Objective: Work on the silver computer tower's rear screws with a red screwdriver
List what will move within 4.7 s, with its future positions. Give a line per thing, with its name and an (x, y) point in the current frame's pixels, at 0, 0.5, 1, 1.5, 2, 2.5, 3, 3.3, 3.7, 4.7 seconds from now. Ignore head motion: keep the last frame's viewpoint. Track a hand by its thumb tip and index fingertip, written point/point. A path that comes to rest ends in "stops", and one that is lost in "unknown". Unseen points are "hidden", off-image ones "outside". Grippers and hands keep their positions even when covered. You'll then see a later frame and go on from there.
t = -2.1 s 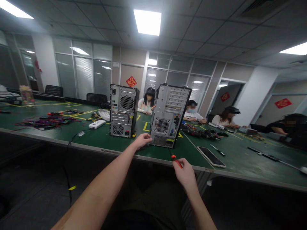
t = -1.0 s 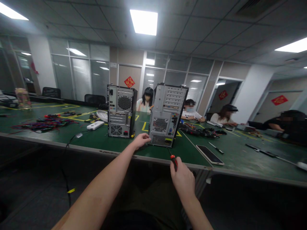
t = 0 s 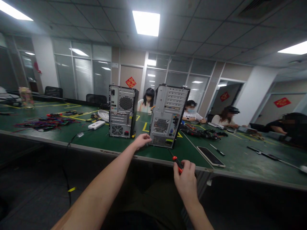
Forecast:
right hand: (177, 164)/(180, 163) (175, 166)/(178, 163) (177, 170)/(177, 163) (177, 171)/(175, 162) (178, 170)/(177, 162) (179, 170)/(178, 162) (179, 170)/(179, 161) (176, 169)/(181, 163) (179, 170)/(178, 162) (180, 171)/(179, 161)

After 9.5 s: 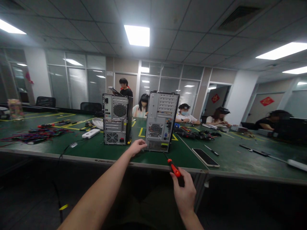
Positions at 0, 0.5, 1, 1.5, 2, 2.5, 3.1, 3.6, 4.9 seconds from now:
red and black screwdriver: (172, 165) (172, 166) (172, 166) (172, 165) (171, 165) (170, 163) (169, 159) (169, 157) (170, 156)
right hand: (173, 174)/(177, 168) (173, 174)/(176, 168) (173, 174)/(176, 167) (175, 175)/(173, 166) (173, 174)/(174, 165) (172, 171)/(173, 162) (170, 164)/(170, 158) (170, 161)/(171, 159) (171, 159)/(172, 160)

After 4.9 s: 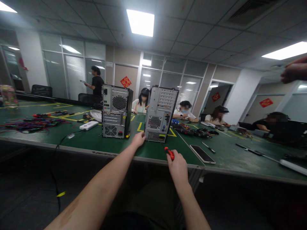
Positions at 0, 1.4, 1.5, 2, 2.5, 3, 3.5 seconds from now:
right hand: (169, 154)/(170, 155) (170, 157)/(171, 155) (169, 158)/(170, 156) (169, 161)/(171, 159) (170, 161)/(172, 160) (171, 158)/(172, 155) (172, 151)/(173, 151)

